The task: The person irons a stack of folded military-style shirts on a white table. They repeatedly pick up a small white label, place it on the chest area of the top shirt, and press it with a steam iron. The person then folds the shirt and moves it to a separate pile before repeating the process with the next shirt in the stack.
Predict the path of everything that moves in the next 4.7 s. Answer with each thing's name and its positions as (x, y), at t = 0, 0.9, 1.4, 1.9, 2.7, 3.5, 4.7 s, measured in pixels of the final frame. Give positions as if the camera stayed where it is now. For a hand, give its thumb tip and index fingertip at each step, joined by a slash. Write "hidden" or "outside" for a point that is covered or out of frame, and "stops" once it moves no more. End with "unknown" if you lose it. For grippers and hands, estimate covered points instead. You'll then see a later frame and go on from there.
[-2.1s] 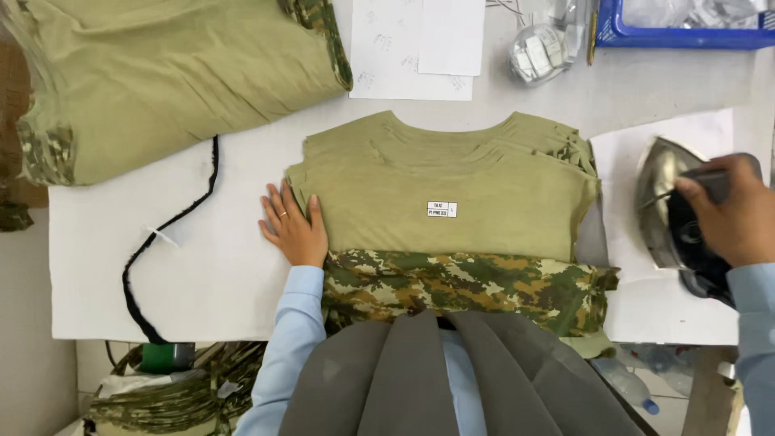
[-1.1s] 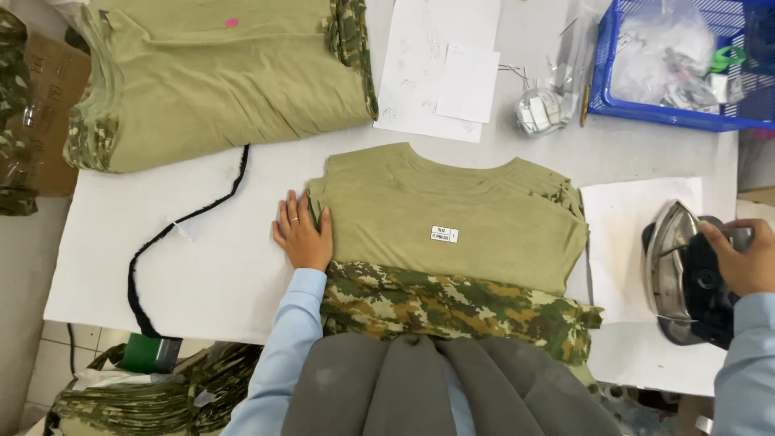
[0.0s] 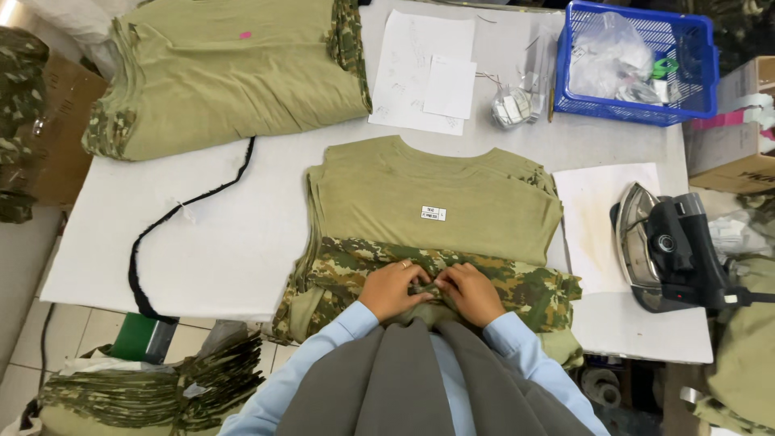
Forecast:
olive and camouflage shirt panel: (430, 291) (432, 290) (432, 294) (433, 277) (434, 220) (437, 214) (437, 214)
left hand: (428, 297)/(423, 283) (430, 292)/(424, 290) (388, 288)/(398, 286) (372, 265)/(364, 265) (366, 178)/(356, 175) (489, 240)/(498, 204) (434, 245)/(430, 226)
right hand: (437, 286)/(442, 284) (445, 290)/(450, 289) (469, 305)/(475, 302) (498, 288)/(506, 284) (503, 192)/(516, 191) (532, 106)/(542, 102) (451, 248)/(447, 230)

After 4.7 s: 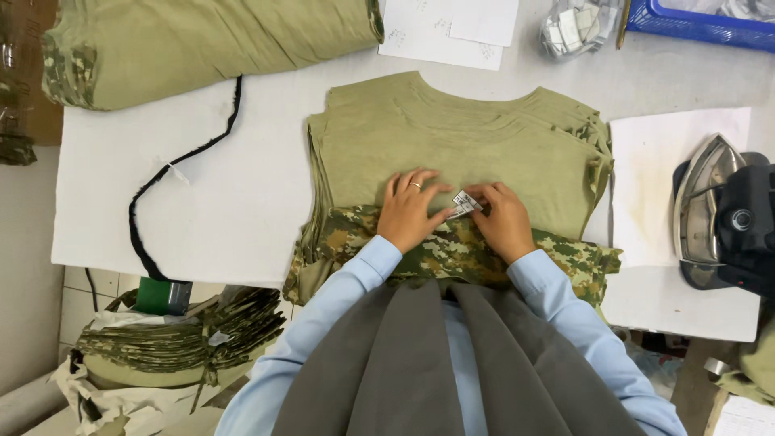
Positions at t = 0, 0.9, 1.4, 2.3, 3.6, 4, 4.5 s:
small white printed label: (465, 203) (449, 212) (449, 174) (457, 176) stops
left hand: (452, 213)/(448, 189) (445, 205)/(441, 196) (422, 187)/(417, 168) (441, 177)/(407, 124) (411, 161)/(377, 122) (439, 176)/(405, 121) (437, 178)/(406, 123)
right hand: (471, 212)/(468, 192) (454, 207)/(460, 197) (450, 172)/(463, 170) (467, 180)/(493, 168) (610, 174)/(636, 164) (471, 180)/(499, 173) (472, 179)/(498, 175)

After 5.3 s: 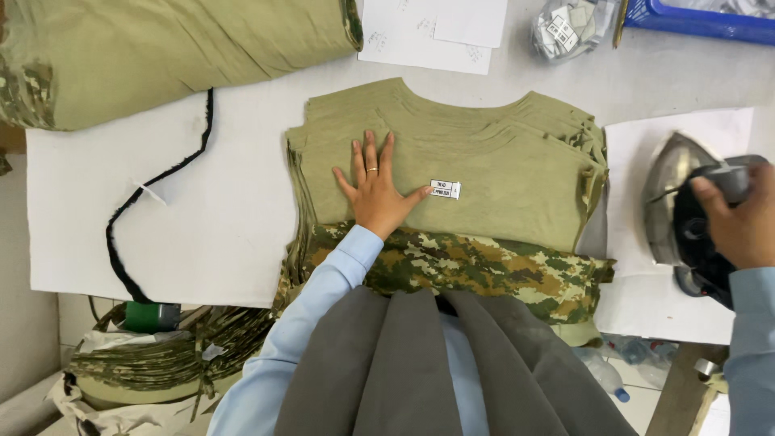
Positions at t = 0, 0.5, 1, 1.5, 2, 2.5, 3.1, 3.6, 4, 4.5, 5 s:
black steam iron: (700, 218) (488, 187) (636, 206) (730, 232) (730, 232) (730, 232) (730, 232) (730, 232) (730, 232) (730, 232) (719, 222)
olive and camouflage shirt panel: hidden hidden hidden hidden (441, 263) (455, 189) (447, 187) stops
small white printed label: hidden hidden hidden hidden hidden hidden (562, 26) (452, 191) (452, 189) (450, 185) (444, 186)
left hand: (431, 188)/(390, 133) (356, 161)/(342, 135) (328, 159)/(308, 131) (419, 236)/(419, 219) (392, 263)/(402, 253) (372, 145)/(361, 142) (414, 172)/(414, 138) (390, 152)/(386, 133) (427, 173)/(420, 142) (435, 189)/(387, 136) (342, 151)/(320, 123)
right hand: (699, 181)/(725, 175) (441, 217)/(448, 179) (630, 169)/(662, 156) (523, 243)/(540, 227) (488, 268)/(492, 255) (547, 152)/(563, 147) (562, 53)/(579, 40) (461, 197)/(465, 190) (462, 194)/(488, 190) (458, 189)/(485, 185) (752, 172)/(766, 172)

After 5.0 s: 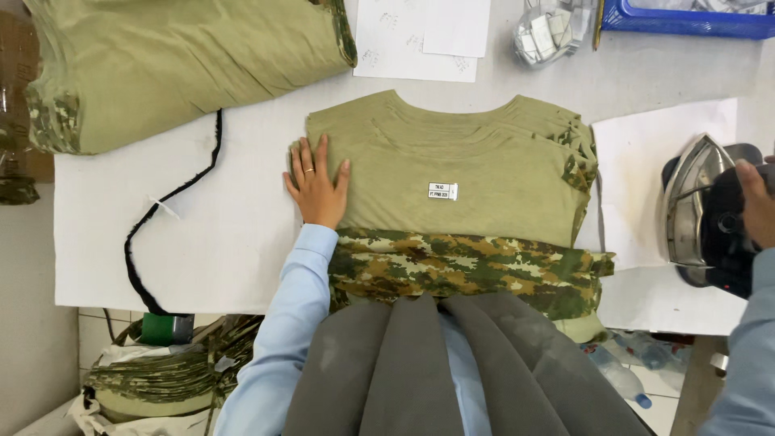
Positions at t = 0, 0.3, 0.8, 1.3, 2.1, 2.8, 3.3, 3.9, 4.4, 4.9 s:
black steam iron: (719, 212) (601, 187) (499, 179) (713, 208) (722, 218) stops
olive and camouflage shirt panel: hidden hidden hidden hidden (451, 285) (464, 248) (461, 195) (448, 192) stops
small white printed label: hidden hidden hidden hidden hidden hidden hidden hidden (559, 20) (583, 23)
left hand: (346, 163)/(324, 138) (346, 162)/(329, 138) (317, 163)/(312, 147) (334, 170)/(318, 157) (440, 287)/(432, 271) (382, 255)/(384, 243) (372, 155)/(361, 152) (423, 197)/(426, 160) (408, 180)/(402, 144) (409, 183)/(401, 147)
right hand: (745, 161)/(760, 160) (580, 186)/(597, 151) (465, 187)/(470, 160) (707, 162)/(756, 143) (463, 288)/(465, 278) (554, 253)/(563, 243) (557, 153)/(571, 152) (547, 65)/(559, 64) (563, 22)/(578, 20) (582, 27)/(592, 18)

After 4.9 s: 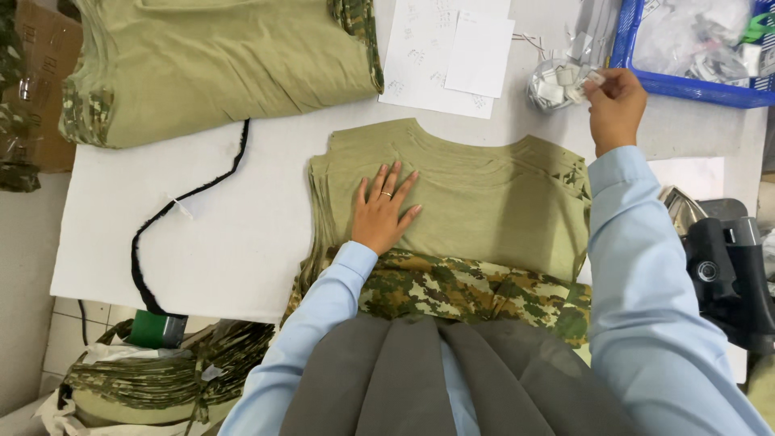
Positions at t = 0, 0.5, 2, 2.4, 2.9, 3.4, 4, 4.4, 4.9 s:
black steam iron: (714, 266) (714, 266) (700, 257) (495, 214) (644, 241) (709, 261) stops
olive and camouflage shirt panel: hidden hidden hidden hidden hidden hidden (440, 294) (436, 271) (455, 223)
small white printed label: (590, 80) (462, 218) (459, 219) (459, 219) (459, 219) (459, 219) (459, 219) (459, 219) hidden
left hand: (419, 207)/(415, 173) (425, 208)/(399, 173) (381, 181)/(355, 152) (355, 171)/(349, 147) (347, 172)/(337, 150) (435, 275)/(438, 257) (384, 283)/(385, 272) (402, 248)/(382, 235) (386, 175)/(373, 175)
right hand: (588, 83)/(598, 76) (477, 224)/(502, 214) (705, 214)/(727, 214) (445, 232)/(455, 209) (622, 207)/(643, 198) (511, 268)/(530, 235) (501, 306)/(502, 298) (482, 303)/(486, 283) (540, 195)/(553, 198)

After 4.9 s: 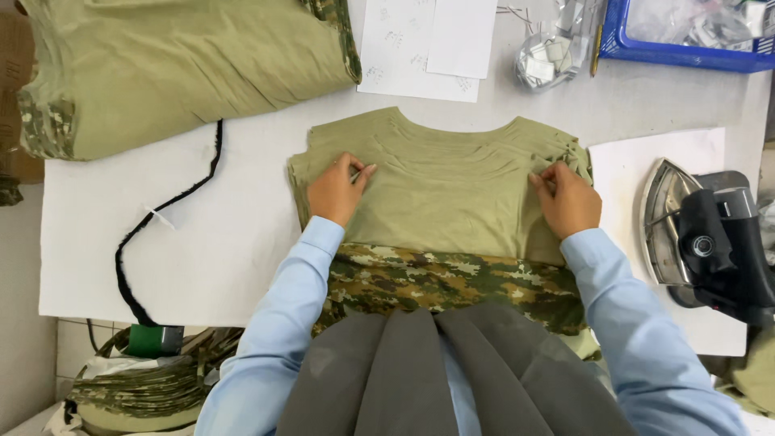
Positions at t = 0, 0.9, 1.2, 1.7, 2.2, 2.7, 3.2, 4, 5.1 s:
small white printed label: hidden hidden hidden (559, 59) (548, 59) (459, 191) (427, 222) (450, 208) (446, 208)
left hand: (371, 171)/(357, 171) (505, 231)/(517, 188) (401, 197)/(390, 157) (378, 192)/(365, 155) (379, 192)/(366, 155) (429, 212)/(420, 181) (423, 224)/(421, 215) (431, 212)/(395, 166) (352, 188)/(332, 165)
right hand: (533, 180)/(547, 182) (527, 187)/(531, 174) (534, 59)/(554, 52) (571, 71)/(559, 56) (554, 53)/(559, 52) (466, 196)/(470, 180) (575, 201)/(587, 196) (461, 212)/(485, 203) (704, 201)/(742, 215)

